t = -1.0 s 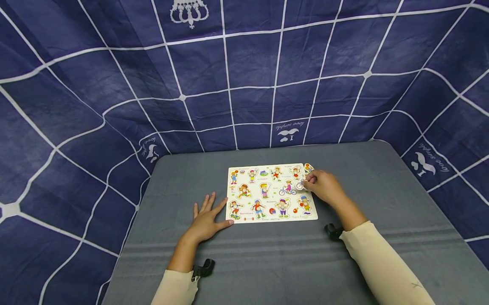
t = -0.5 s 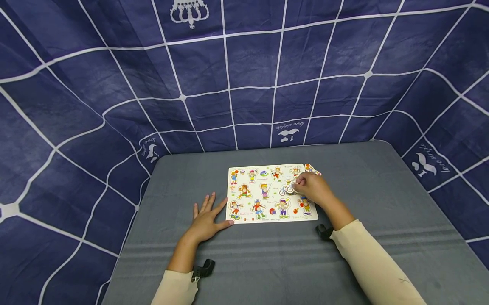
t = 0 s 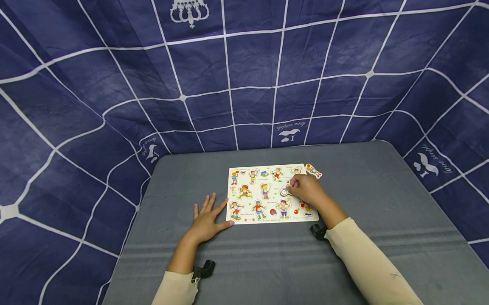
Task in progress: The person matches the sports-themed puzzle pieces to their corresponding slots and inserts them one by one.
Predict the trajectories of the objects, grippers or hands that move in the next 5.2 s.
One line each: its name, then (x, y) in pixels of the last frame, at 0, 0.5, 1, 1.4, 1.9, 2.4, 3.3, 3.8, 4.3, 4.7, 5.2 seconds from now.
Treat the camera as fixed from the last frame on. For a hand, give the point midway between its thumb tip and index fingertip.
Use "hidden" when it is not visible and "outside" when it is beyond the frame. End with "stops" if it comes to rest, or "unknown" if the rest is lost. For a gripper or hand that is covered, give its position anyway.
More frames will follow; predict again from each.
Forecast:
right hand: (289, 190) (286, 190) (286, 191) (286, 191) (294, 181) (301, 173) (314, 168) (312, 171) (313, 172) stops

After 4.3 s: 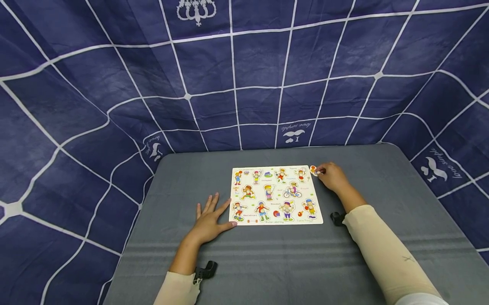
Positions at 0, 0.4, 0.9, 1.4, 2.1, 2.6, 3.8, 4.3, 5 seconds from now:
orange-haired child puzzle piece: (316, 172) (318, 174) (319, 174) (317, 172) (306, 169) (297, 169) (272, 170) (259, 176) (246, 180)
right hand: (318, 173) (319, 176) (321, 176) (318, 173) (306, 170) (297, 170) (271, 172) (257, 178) (243, 181)

